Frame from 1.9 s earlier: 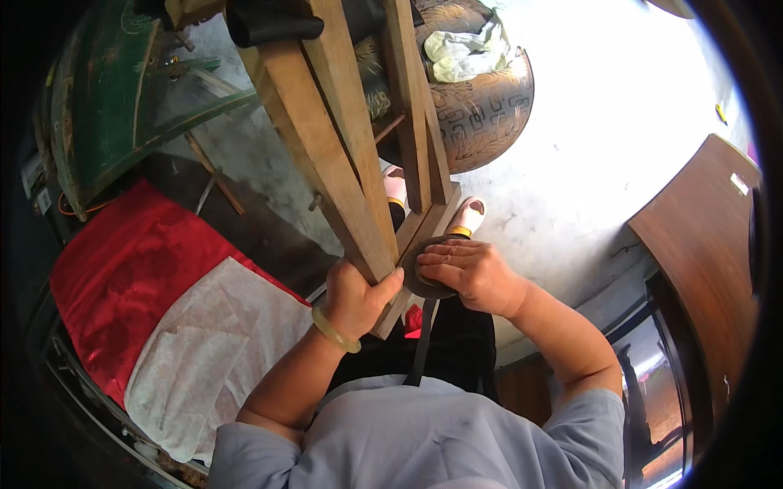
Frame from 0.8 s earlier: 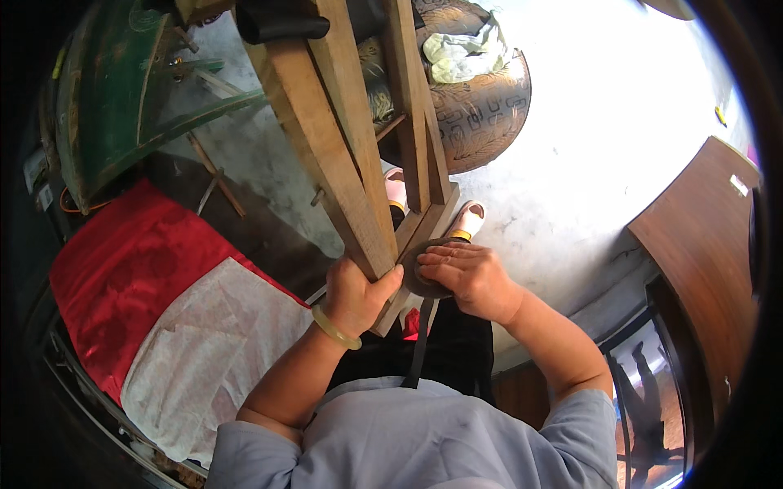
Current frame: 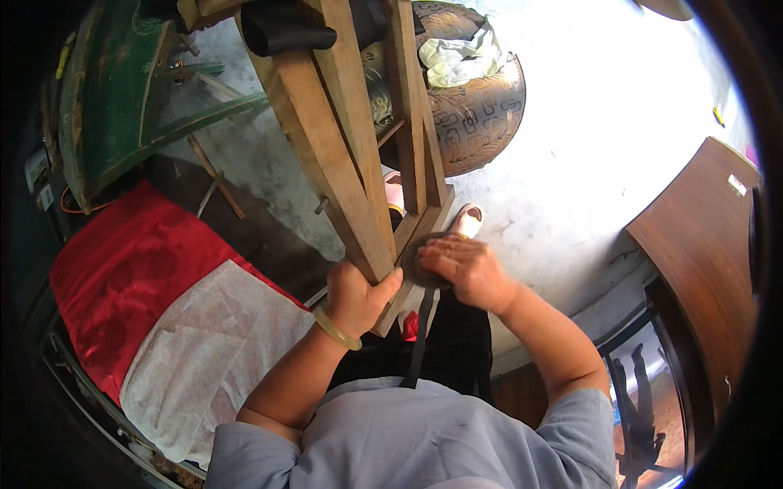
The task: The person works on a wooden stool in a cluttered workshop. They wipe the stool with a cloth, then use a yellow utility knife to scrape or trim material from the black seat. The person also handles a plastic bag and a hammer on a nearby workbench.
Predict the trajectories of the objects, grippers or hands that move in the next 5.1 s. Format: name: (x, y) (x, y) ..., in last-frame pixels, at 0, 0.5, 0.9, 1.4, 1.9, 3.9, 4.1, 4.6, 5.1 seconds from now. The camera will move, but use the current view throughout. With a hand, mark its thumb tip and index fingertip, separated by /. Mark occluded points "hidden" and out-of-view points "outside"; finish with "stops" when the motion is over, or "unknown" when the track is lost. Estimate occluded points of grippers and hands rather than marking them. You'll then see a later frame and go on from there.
dark round abrasive disc: (433, 260) (448, 230) (440, 239) (429, 264) (444, 232) (407, 197) (407, 196) (470, 200) (435, 282)
right hand: (444, 272)/(432, 263) (452, 244)/(446, 233) (442, 254)/(434, 240) (437, 276)/(424, 266) (450, 242)/(439, 232) (409, 205)/(407, 201) (413, 202)/(413, 198) (467, 213)/(466, 202) (447, 293)/(433, 278)

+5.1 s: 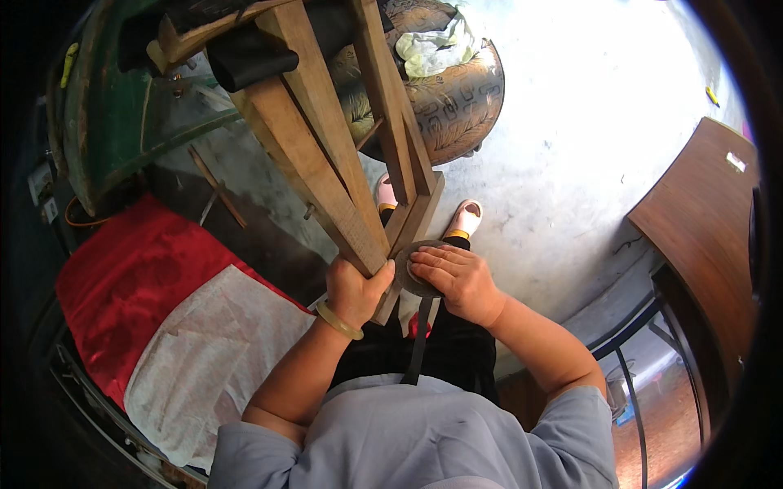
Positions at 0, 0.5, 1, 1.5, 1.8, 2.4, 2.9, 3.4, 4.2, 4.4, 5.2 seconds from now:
wooden folding stool with black strap seat: (340, 141) (344, 144) (339, 141) (331, 132) (326, 130) (330, 121) (338, 109) (328, 113) (228, 213) (221, 223) (172, 191)
dark round abrasive disc: (425, 268) (438, 223) (433, 222) (428, 248) (395, 224) (371, 185) (386, 175) (348, 172) (281, 244) (270, 259) (235, 254)
left hand: (390, 266)/(378, 250) (393, 269)/(381, 255) (387, 266)/(377, 252) (377, 253)/(373, 240) (376, 252)/(374, 227) (379, 249)/(376, 228) (384, 243)/(377, 225) (387, 247)/(375, 220) (331, 331)/(346, 303) (233, 274)/(264, 260) (202, 276)/(259, 243)
right hand: (437, 279)/(421, 264) (440, 239)/(433, 227) (437, 236)/(432, 225) (436, 259)/(428, 243) (412, 240)/(399, 220) (380, 191)/(368, 157) (393, 166)/(382, 152) (353, 167)/(344, 152) (282, 244)/(278, 236) (274, 262)/(272, 254) (255, 270)/(247, 243)

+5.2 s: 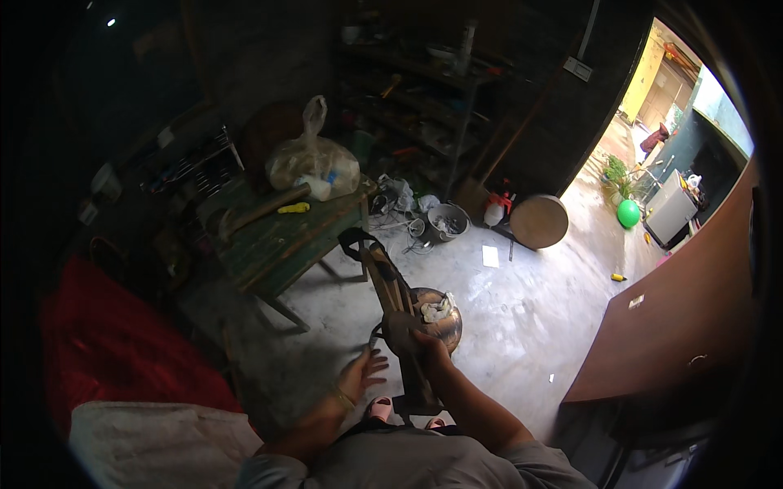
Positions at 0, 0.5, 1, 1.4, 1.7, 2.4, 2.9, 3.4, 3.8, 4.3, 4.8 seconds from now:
wooden folding stool with black strap seat: (394, 308) (387, 318) (372, 313) (369, 307) (374, 299) (377, 295) (376, 301) (374, 302) (374, 303) (385, 309) (401, 324)
dark round abrasive disc: (403, 333) (399, 340) (387, 340) (389, 337) (391, 335) (397, 334) (392, 338) (392, 339) (401, 342) (465, 345) (456, 389)
left hand: (365, 347)/(381, 351) (383, 307)/(392, 314) (377, 316)/(380, 317) (372, 310)/(378, 311) (376, 308)/(379, 300) (379, 307)/(380, 289) (373, 309)/(371, 296) (372, 309)/(370, 295) (370, 312)/(367, 298) (381, 312)/(377, 298) (396, 319)/(396, 307)
right hand: (417, 331)/(403, 333) (409, 340)/(398, 341) (396, 340)/(385, 342) (397, 335)/(386, 337) (400, 334)/(390, 335) (405, 333)/(396, 331) (401, 335)/(391, 334) (402, 336)/(393, 334) (410, 339)/(401, 335) (470, 347)/(467, 342) (463, 390)/(462, 382)

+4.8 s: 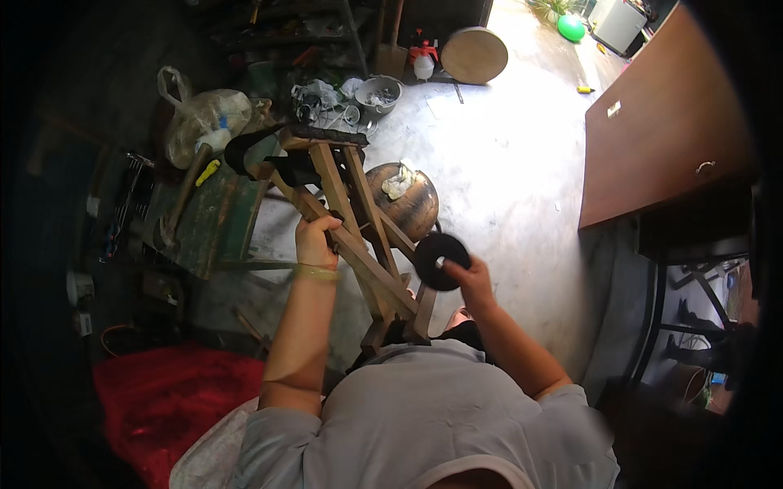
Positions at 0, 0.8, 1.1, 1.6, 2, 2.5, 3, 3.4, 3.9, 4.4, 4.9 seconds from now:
wooden folding stool with black strap seat: (343, 220) (452, 235) (485, 241) (520, 248) (544, 251) (593, 264) (619, 306) (616, 334) (605, 342) (599, 344) (599, 347)
dark round abrasive disc: (442, 262) (524, 303) (542, 331) (578, 320) (589, 321) (621, 307) (620, 345) (615, 374) (603, 377) (592, 375) (594, 378)
left hand: (333, 218)/(329, 206) (442, 222)/(441, 216) (483, 224)/(479, 217) (525, 222)/(518, 219) (546, 235)/(545, 232) (582, 269)/(587, 258) (586, 305)/(599, 299) (584, 325)/(598, 323) (571, 329)/(588, 323) (573, 332)/(585, 322) (585, 329)/(589, 323)
right hand: (448, 259)/(445, 250) (531, 315)/(533, 302) (547, 339)/(544, 327) (575, 328)/(578, 315) (592, 323)/(590, 312) (625, 312)/(628, 296) (624, 353)/(630, 334) (617, 384)/(626, 364) (603, 390)/(615, 372) (591, 385)/(605, 371) (592, 390)/(607, 373)

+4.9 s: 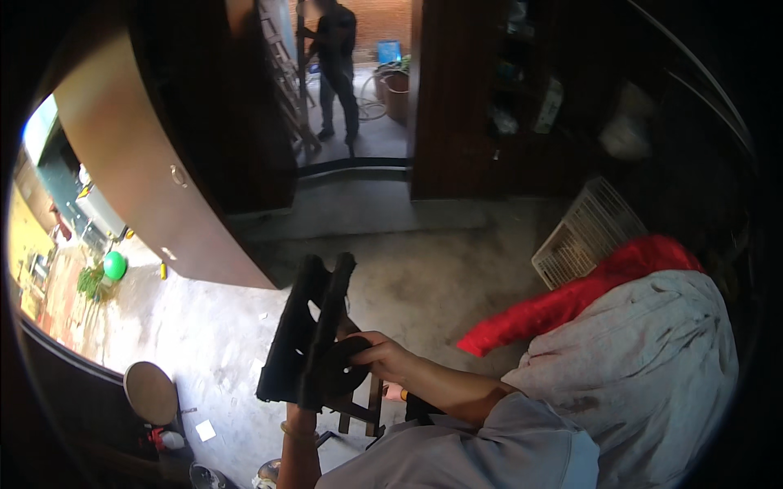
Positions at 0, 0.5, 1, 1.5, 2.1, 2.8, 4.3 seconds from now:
wooden folding stool with black strap seat: (321, 357) (319, 363) (301, 359) (290, 365) (259, 384) (178, 420) (114, 468)
dark round abrasive disc: (345, 364) (348, 364) (337, 359) (326, 360) (286, 365) (190, 398) (128, 423)
left hand: (309, 376)/(311, 357) (299, 396)/(296, 365) (245, 377)/(270, 361) (255, 370)/(281, 357) (233, 387)/(247, 363) (163, 421)/(166, 403) (113, 480)/(118, 481)
right hand: (358, 359)/(338, 345) (358, 357)/(338, 347) (342, 354)/(326, 345) (328, 350)/(314, 356) (283, 351)/(279, 359) (184, 389)/(184, 400) (127, 422)/(128, 425)

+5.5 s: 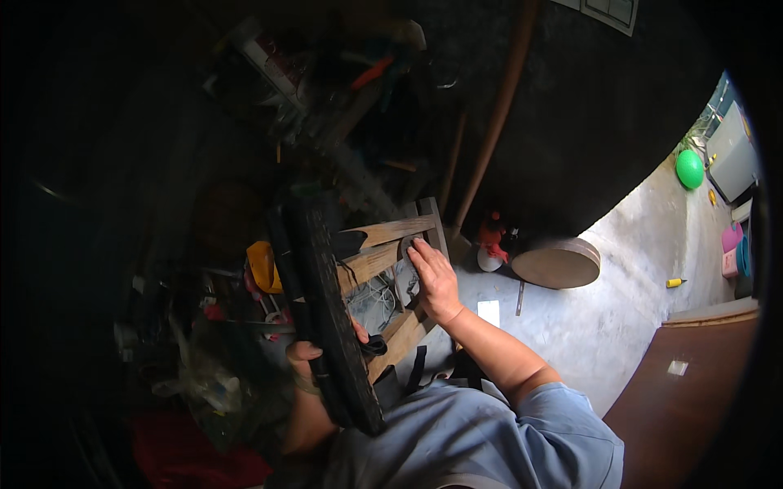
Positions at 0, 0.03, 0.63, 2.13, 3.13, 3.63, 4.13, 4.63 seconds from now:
wooden folding stool with black strap seat: (355, 306) (357, 298) (363, 268) (363, 253) (323, 269) (319, 263) (304, 274) (264, 272)
dark round abrasive disc: (414, 253) (415, 246) (424, 228) (436, 209) (393, 212) (381, 225) (351, 222) (306, 225)
left hand: (314, 353)/(344, 314) (317, 346)/(346, 307) (317, 313)/(353, 274) (323, 303)/(362, 257) (303, 290)/(326, 262) (306, 275)/(326, 250) (291, 279)/(311, 257) (254, 274)/(274, 255)
right hand: (422, 273)/(412, 251) (422, 267)/(413, 245) (431, 243)/(424, 221) (439, 204)/(438, 195) (395, 209)/(404, 207) (385, 224)/(389, 217) (361, 222)/(355, 212) (317, 227)/(306, 215)

